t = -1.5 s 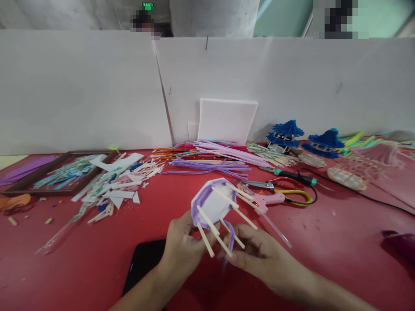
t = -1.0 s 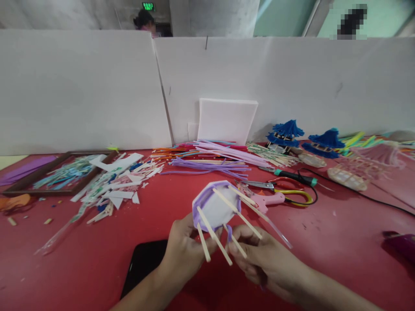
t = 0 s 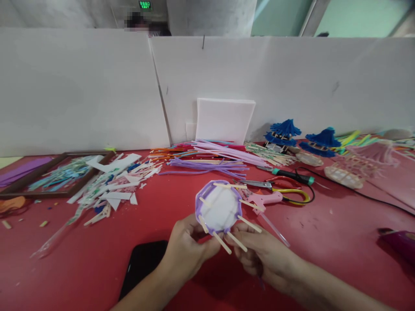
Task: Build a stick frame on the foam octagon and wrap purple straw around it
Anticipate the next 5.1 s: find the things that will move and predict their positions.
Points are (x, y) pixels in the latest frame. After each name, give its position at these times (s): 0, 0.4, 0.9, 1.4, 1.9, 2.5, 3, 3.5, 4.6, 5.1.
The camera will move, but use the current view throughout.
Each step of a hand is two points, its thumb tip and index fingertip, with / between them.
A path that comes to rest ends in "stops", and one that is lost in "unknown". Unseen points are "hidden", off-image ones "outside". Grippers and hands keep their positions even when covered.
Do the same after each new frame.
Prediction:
foam octagon with sticks and purple straw: (219, 207) (219, 209) (220, 210) (215, 205) (218, 208) (220, 207) (219, 203) (214, 201) (225, 228) (223, 234)
left hand: (225, 241)/(228, 229) (221, 241)/(229, 228) (225, 241)/(230, 228) (227, 234)/(227, 220) (227, 235)/(227, 221) (228, 231)/(227, 219) (206, 207)/(206, 205) (204, 202)/(208, 200) (214, 213)/(221, 215) (217, 217)/(220, 224)
right hand: (224, 233)/(240, 247) (221, 235)/(231, 246) (224, 231)/(237, 239) (225, 229)/(229, 234) (233, 234)/(219, 232) (232, 232)/(220, 230) (236, 229)/(225, 227) (235, 234)/(229, 227) (225, 204)/(228, 210) (227, 211)/(229, 216)

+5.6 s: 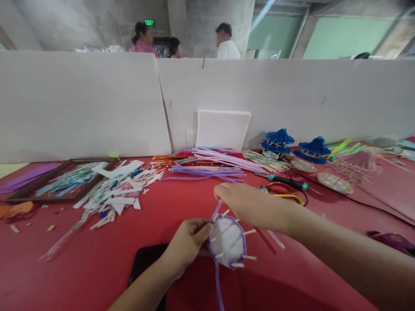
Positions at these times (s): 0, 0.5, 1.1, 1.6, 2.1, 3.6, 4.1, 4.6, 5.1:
foam octagon with sticks and purple straw: (227, 240) (232, 256) (219, 244) (220, 249) (219, 237) (224, 221) stops
left hand: (220, 223)/(223, 230) (222, 230)/(224, 234) (211, 214)/(214, 217) (198, 207)/(195, 204) (204, 212)/(203, 208) (194, 206)/(191, 198) (188, 203)/(186, 197) (192, 202)/(189, 200) (194, 203)/(186, 200)
right hand: (232, 201)/(223, 206) (228, 223)/(222, 228) (222, 214)/(227, 215) (227, 223)/(229, 223) (229, 214)/(231, 221) (231, 215)/(235, 212) stops

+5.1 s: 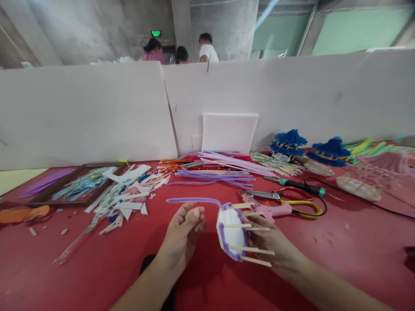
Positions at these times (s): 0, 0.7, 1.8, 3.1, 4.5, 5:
foam octagon with sticks and purple straw: (232, 232) (232, 231) (232, 231) (224, 223) (223, 220) (223, 219)
left hand: (201, 210)/(193, 206) (196, 211)/(194, 206) (189, 206)/(191, 203) (253, 270)/(221, 212) (233, 236)/(205, 202) (227, 228)/(200, 199)
right hand: (240, 222)/(243, 220) (241, 223)/(243, 221) (241, 221)/(247, 224) (240, 219)/(243, 221) (246, 226)/(243, 231) (244, 226)/(243, 235)

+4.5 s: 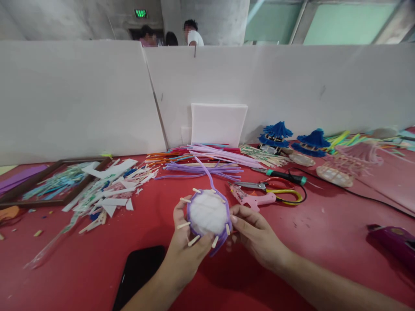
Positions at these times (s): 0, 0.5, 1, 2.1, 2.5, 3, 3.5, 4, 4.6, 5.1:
left hand: (217, 229)/(192, 196) (212, 221)/(186, 194) (220, 229)/(194, 193) (220, 231)/(197, 192) (220, 229)/(199, 193) (219, 230)/(198, 193) (221, 235)/(196, 192) (221, 232)/(201, 194) (224, 235)/(201, 194) (223, 232)/(196, 193)
right hand: (230, 217)/(228, 223) (229, 218)/(228, 226) (224, 218)/(225, 230) (223, 221)/(223, 230) (224, 220)/(224, 229) (224, 220)/(224, 229) (222, 223)/(225, 232) (223, 223)/(227, 234) (223, 226)/(225, 236) (230, 214)/(229, 216)

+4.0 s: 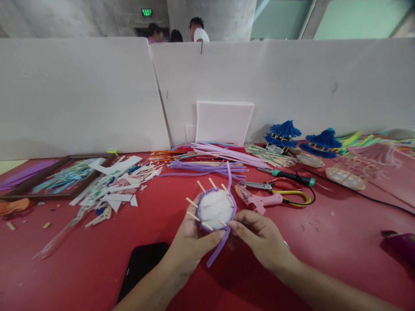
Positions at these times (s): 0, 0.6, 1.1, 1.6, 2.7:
foam octagon with sticks and purple straw: (216, 210) (216, 211) (213, 209) (204, 204) (197, 201)
pink glue gun: (261, 202) (261, 202) (261, 202) (267, 211) hidden
left hand: (227, 231)/(205, 192) (229, 234)/(205, 192) (228, 231)/(200, 191) (218, 219)/(194, 189) (213, 214)/(189, 188)
right hand: (229, 222)/(232, 233) (228, 226)/(230, 235) (236, 214)/(234, 215) (290, 206)/(269, 205) (298, 187)/(287, 185)

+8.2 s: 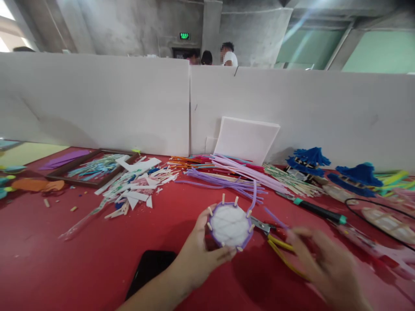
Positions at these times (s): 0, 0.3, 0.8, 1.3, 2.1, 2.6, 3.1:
foam octagon with sticks and purple straw: (230, 226) (228, 223) (244, 237) (243, 238) (240, 238) (239, 240) (244, 227)
short purple straw offcut: (275, 218) (279, 197) stops
left hand: (241, 250)/(216, 205) (237, 247)/(217, 206) (250, 271)/(234, 217) (250, 270)/(233, 213) (250, 271)/(227, 213) (247, 269)/(228, 209) (237, 237)/(232, 218)
right hand: (292, 235)/(290, 238) (295, 219)/(290, 212) (265, 261)/(265, 251) (266, 264)/(265, 258) (262, 268)/(264, 270) (284, 255)/(272, 247) (269, 263)/(257, 257)

